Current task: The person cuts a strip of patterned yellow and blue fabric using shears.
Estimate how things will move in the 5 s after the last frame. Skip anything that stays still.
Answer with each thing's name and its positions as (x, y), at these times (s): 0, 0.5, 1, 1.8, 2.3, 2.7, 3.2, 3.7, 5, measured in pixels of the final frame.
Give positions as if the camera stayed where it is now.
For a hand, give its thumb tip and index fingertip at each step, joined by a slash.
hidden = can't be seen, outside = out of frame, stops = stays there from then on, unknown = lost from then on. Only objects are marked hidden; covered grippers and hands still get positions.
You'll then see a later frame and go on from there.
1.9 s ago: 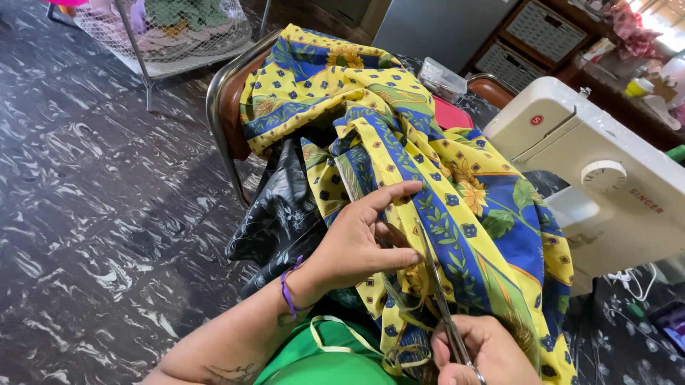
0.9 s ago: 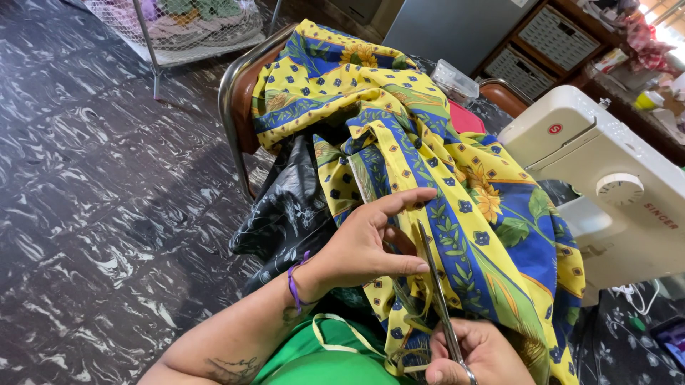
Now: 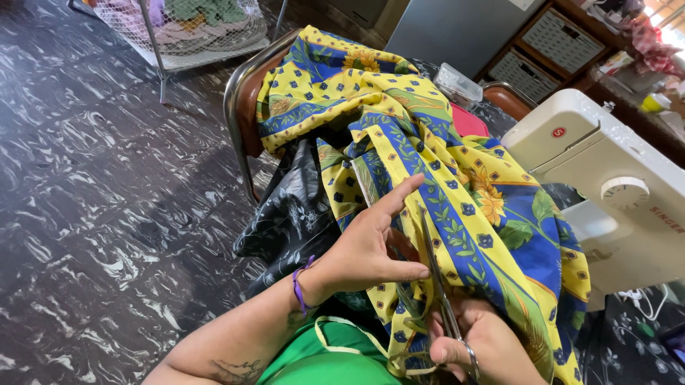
metal shears: (441, 293) (439, 289) (435, 290) (431, 272) (428, 273) (426, 275) (435, 282) (418, 253) (414, 250)
left hand: (427, 270)/(423, 176) (426, 273)/(421, 175) (417, 228)/(411, 169) (411, 233)/(412, 177) (411, 235)/(413, 178) (409, 225)/(407, 170) (393, 202)/(391, 156) (394, 211)/(392, 159) (393, 217)/(389, 158)
right hand: (425, 348)/(443, 352) (421, 340)/(455, 356) (416, 340)/(443, 345) (419, 319)/(426, 320) (410, 316)/(425, 318) (407, 315)/(429, 322) (424, 327)/(430, 334) (404, 287)/(410, 285) (400, 287)/(411, 281)

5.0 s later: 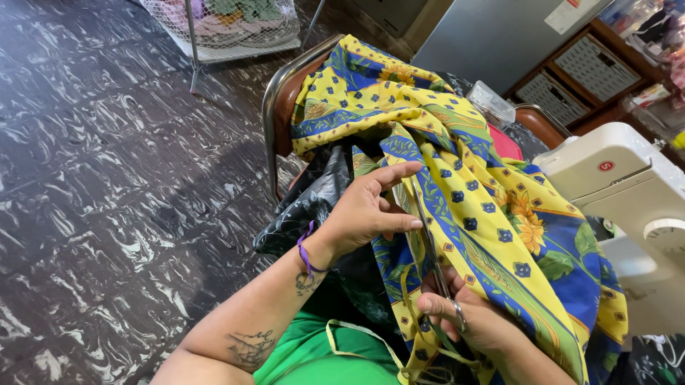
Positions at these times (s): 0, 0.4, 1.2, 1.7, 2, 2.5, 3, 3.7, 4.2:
yellow and blue patterned fabric: (464, 203) (466, 203) (480, 228) (460, 161) (444, 156) (476, 183) (500, 195) (476, 218) (490, 214)
metal shears: (433, 262) (434, 265) (571, 335) (512, 358) (511, 365) (553, 311) (605, 310) (560, 381) (602, 367)
left hand: (420, 226)/(420, 168) (421, 229)/(419, 166) (438, 160)/(433, 139) (584, 205)/(609, 165) (538, 229)/(561, 199) (553, 256)/(574, 224) (568, 266)/(603, 216) (488, 162)/(491, 163) (524, 299)/(508, 294)
right hand: (417, 297)/(427, 293) (412, 301)/(423, 301) (522, 357)/(550, 379) outside (482, 384)/(496, 381) (527, 303)/(555, 311) (547, 313)/(574, 323) outside (540, 384)/(557, 376)

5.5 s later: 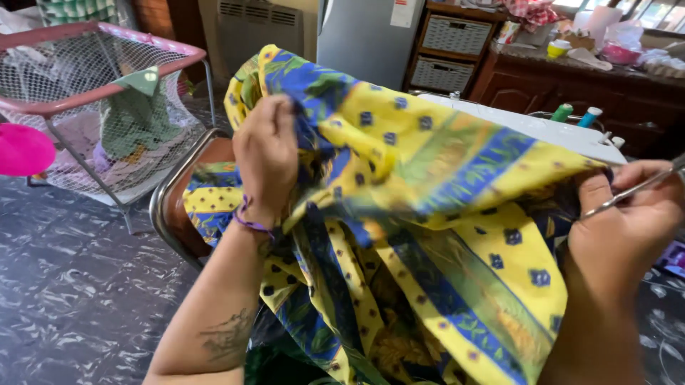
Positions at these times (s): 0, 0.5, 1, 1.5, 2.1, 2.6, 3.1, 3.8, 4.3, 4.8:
yellow and blue patterned fabric: (401, 209) (398, 230) (407, 194) (385, 261) (375, 246) (363, 256) (367, 242) (410, 276) (405, 283) (408, 285)
metal shears: (648, 184) (604, 183) (476, 290) (482, 319) (490, 284) (339, 191) (406, 182) hidden hidden outside
left hand: (292, 112)/(296, 118) (340, 161)/(343, 175) (350, 57)/(361, 63) (369, 164)/(364, 156) (322, 301)/(326, 275) (382, 348)/(394, 319) (352, 206)/(350, 188) (389, 368)/(388, 372) (389, 372)/outside outside
right hand: (595, 173)/(620, 186) (519, 235)/(564, 234) (474, 310)/(474, 300) (456, 363)/(468, 352) (440, 328)/(478, 311) (361, 221)/(371, 199) (425, 204)/(432, 170) unknown

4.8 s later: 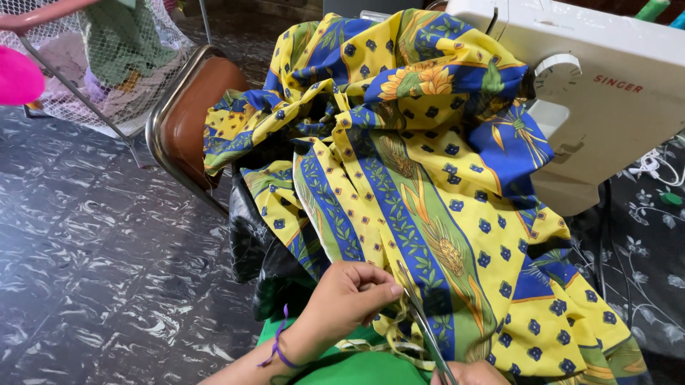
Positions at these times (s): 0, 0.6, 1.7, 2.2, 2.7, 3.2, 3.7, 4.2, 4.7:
metal shears: (426, 329) (427, 323) hidden hidden (428, 315) (428, 313) (439, 310) (440, 301) (440, 296)
left hand: (401, 288)/(395, 298) (411, 302)/(404, 313) (421, 313)/(412, 323) (424, 319)/(415, 328) (427, 329)/(419, 338) (429, 333)/(419, 342) (432, 349)/(421, 352) stops

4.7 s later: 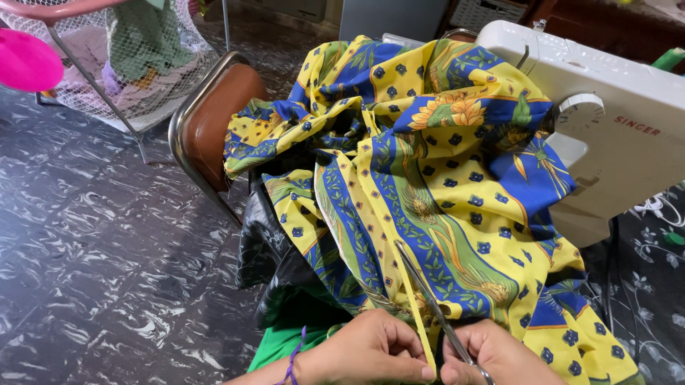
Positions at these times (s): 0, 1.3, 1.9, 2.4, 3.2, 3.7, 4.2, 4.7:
metal shears: (441, 315) (428, 295) (420, 270) (420, 273) (414, 256) (414, 254) (417, 257) (437, 277)
left hand: (433, 373)/(418, 374) (431, 384)/outside outside outside outside (401, 373)/(400, 364) (397, 368)/(402, 375) (399, 226)/(405, 187)
right hand: (441, 374)/(464, 372) (417, 338)/(443, 346) (417, 309)/(432, 329) (415, 313)/(429, 322) (413, 291)/(420, 306) (404, 290)/(419, 300) (404, 298)/(426, 308) (432, 334)/(451, 337)

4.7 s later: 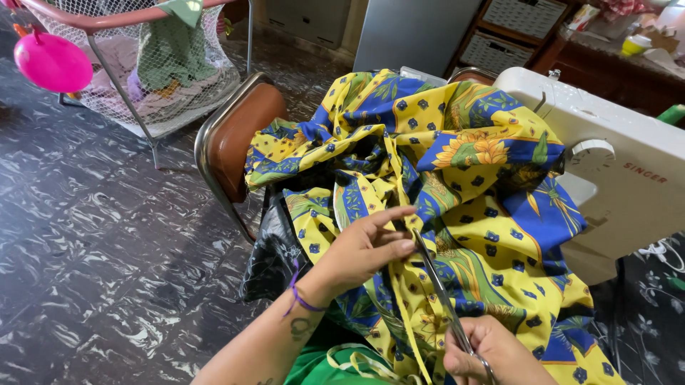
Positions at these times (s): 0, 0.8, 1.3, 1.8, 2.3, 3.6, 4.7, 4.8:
metal shears: (443, 299) (441, 303) (436, 300) (436, 297) (435, 298) (441, 290) (433, 284) (433, 285)
left hand: (412, 246)/(418, 210) (413, 251)/(411, 217) (416, 265)/(410, 209) (421, 273)/(414, 211) (421, 273)/(410, 204) (412, 262)/(398, 194) (420, 277)/(395, 192) (419, 278)/(396, 192)
right hand: (436, 356)/(454, 361) (436, 364)/(457, 366) (429, 355)/(451, 357) (426, 355)/(449, 353) (423, 360)/(451, 355) (459, 348)/(459, 356) (427, 340)/(447, 342) (424, 338)/(447, 342)

